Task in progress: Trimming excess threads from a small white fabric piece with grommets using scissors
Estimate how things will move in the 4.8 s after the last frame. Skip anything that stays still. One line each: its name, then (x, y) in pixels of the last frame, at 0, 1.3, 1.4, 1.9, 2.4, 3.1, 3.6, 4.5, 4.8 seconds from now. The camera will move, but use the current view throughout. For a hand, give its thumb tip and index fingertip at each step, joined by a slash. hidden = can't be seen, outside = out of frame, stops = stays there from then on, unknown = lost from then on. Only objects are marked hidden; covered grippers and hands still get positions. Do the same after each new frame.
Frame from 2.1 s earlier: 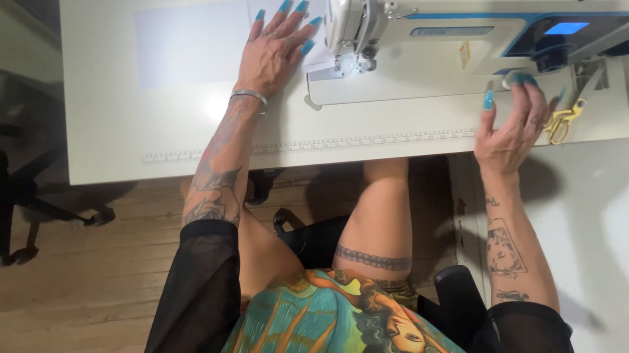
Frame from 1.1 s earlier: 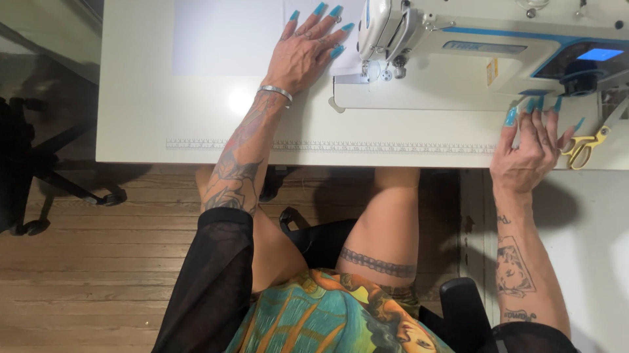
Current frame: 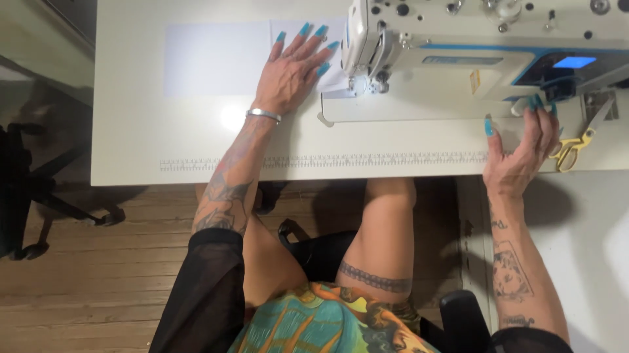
white fabric piece with grommets: (258, 58) (284, 135) (285, 132) (321, 147) (319, 146) (320, 146) (321, 152) (319, 143) (319, 143)
left hand: (324, 64)/(336, 43) (303, 99)/(309, 76) (310, 107)/(323, 81) (333, 131)/(334, 99) (333, 124)/(337, 93) (331, 125)/(337, 94) (334, 139)/(339, 106) (332, 129)/(336, 99) (332, 128)/(336, 99)
right hand: (494, 126)/(529, 109) (382, 188)/(379, 165) (360, 182)/(360, 152) (349, 158)/(351, 122) (345, 152)/(346, 113) (344, 158)/(348, 116) (349, 176)/(351, 131) (355, 153)/(354, 107) (354, 153)/(354, 107)

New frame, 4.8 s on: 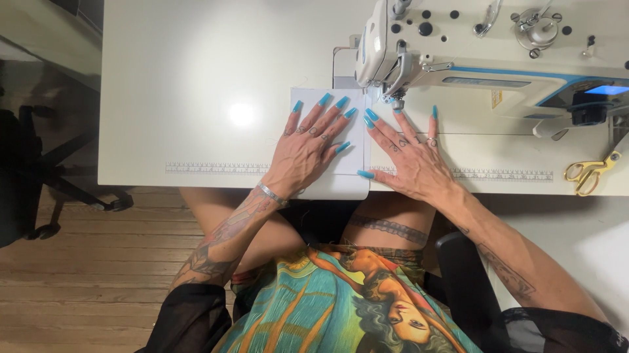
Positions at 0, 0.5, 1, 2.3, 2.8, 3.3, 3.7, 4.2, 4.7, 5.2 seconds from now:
white fabric piece with grommets: (329, 159) (328, 160) (329, 160) (329, 162) (329, 172) (329, 177) (331, 173) (333, 169) (331, 151) (333, 137)
left hand: (343, 144)/(349, 114) (342, 144)/(348, 113) (342, 145)/(348, 115) (343, 149)/(348, 119) (339, 164)/(353, 139) (339, 170)/(355, 144) (339, 166)/(354, 143) (345, 157)/(351, 124) (343, 138)/(350, 104) (343, 119)/(351, 85)
right hand: (365, 173)/(368, 124) (364, 172)/(368, 123) (364, 174)/(368, 125) (362, 178)/(366, 130) (372, 205)/(359, 176) (373, 205)/(359, 190) (376, 200)/(361, 184) (372, 206)/(361, 175) (367, 193)/(358, 155) (367, 175)/(360, 136)

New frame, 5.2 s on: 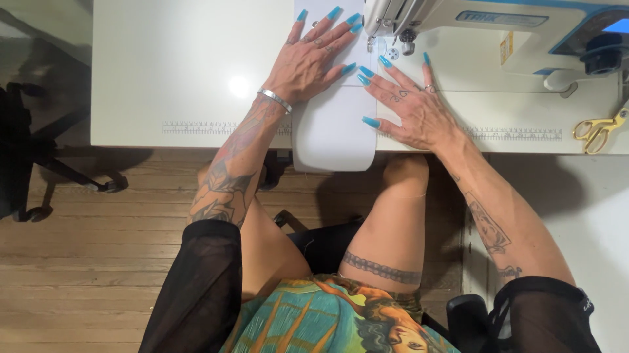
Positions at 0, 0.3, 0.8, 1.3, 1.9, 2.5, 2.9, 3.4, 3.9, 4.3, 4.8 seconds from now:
white fabric piece with grommets: (335, 88) (335, 81) (333, 69) (333, 65) (333, 64) (334, 62) (334, 58) (332, 64) (335, 62) (337, 62) (336, 46)
left hand: (346, 67)/(355, 29) (344, 59)/(354, 22) (343, 39)/(355, 1) (343, 33)/outside (345, 30)/outside (344, 27)/outside (343, 23)/outside (345, 28)/outside (345, 27)/outside (351, 26)/outside (353, 17)/outside
right hand: (372, 122)/(365, 84) (373, 128)/(366, 93) (405, 113)/(413, 83) (519, 99)/(556, 80) (516, 100)/(556, 79) (516, 103)/(558, 80) (521, 95)/(541, 87) (525, 93)/(542, 84) (518, 98)/(562, 78) (509, 93)/(561, 74) (508, 100)/(561, 72)

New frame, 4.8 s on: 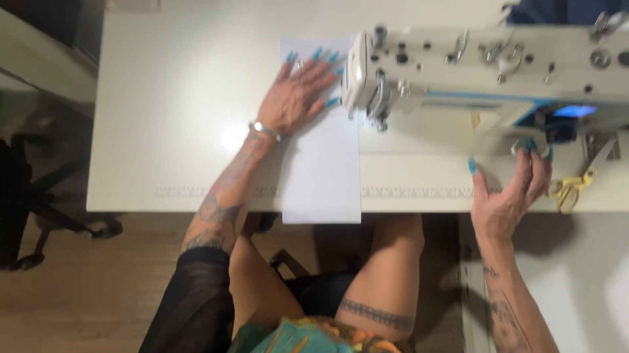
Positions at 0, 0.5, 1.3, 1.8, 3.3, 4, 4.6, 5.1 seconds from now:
white fabric piece with grommets: (320, 127) (319, 144) (300, 180) (269, 189) (262, 189) (266, 185) (262, 166) (261, 182)
gold-handled scissors: (585, 180) (585, 180) (585, 180) (584, 187) (582, 192) (584, 191) (587, 192) (575, 201)
left hand: (334, 105)/(343, 74) (334, 116)/(341, 84) (298, 154)/(280, 127) (264, 173)/(244, 145) (273, 228)/(273, 221) (251, 220)/(257, 236) (231, 165)/(219, 205) (235, 189)/(229, 201)
right hand: (479, 175)/(521, 156) (534, 213)/(565, 202) (573, 210)/(589, 213) (569, 202)/(586, 207) (570, 216)/(591, 218) (586, 212)/(600, 227) (578, 211)/(610, 215) (559, 218)/(562, 218)

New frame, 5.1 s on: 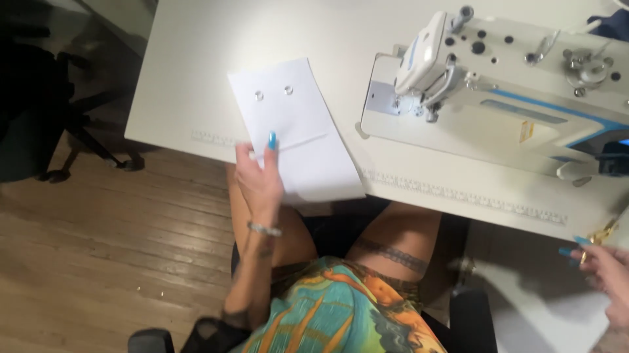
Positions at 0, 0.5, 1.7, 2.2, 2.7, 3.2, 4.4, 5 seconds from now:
white fabric piece with grommets: (297, 140) (294, 142) (291, 134) (292, 145) (263, 145) (264, 85) (300, 178) (293, 187)
gold-handled scissors: (604, 233) (478, 227) (361, 159) (357, 157) (458, 165) (453, 149) (440, 149) (440, 149)
left hand: (270, 141)/(262, 152) (269, 141)/(260, 159) (265, 137)/(259, 145) (267, 142)/(263, 150) (238, 140)/(235, 151) (230, 112)/(219, 104) (294, 200)/(289, 205) (276, 188)/(269, 190)
right hand: (582, 246)/(585, 248) (496, 258)/(469, 247) (360, 169)/(368, 199) (345, 156)/(356, 179) (464, 190)/(476, 189) (487, 179)/(485, 176) (343, 183)/(366, 157) (313, 184)/(324, 164)

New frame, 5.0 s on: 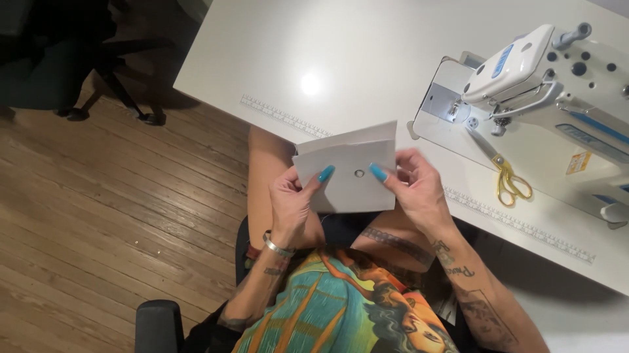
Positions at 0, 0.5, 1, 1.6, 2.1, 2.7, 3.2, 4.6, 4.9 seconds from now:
white fabric piece with grommets: (347, 172) (355, 176) (355, 209) (370, 219) (394, 196) (426, 188) (402, 198) (353, 158) (361, 170)
left hand: (330, 169)/(321, 170) (327, 164)/(319, 162) (360, 199)/(350, 153) (271, 104)/(281, 130) (257, 140)/(269, 144) (261, 160)/(276, 181) (359, 162)/(340, 164) (325, 147)/(317, 152) (330, 161)/(322, 166)
right hand: (370, 173)/(384, 155) (390, 161)/(396, 169) (368, 199)/(371, 195) (380, 199)/(380, 192) (402, 169)/(412, 176) (446, 167)/(452, 161) (422, 172)/(438, 187) (408, 179)/(409, 151) (401, 174)/(405, 165)

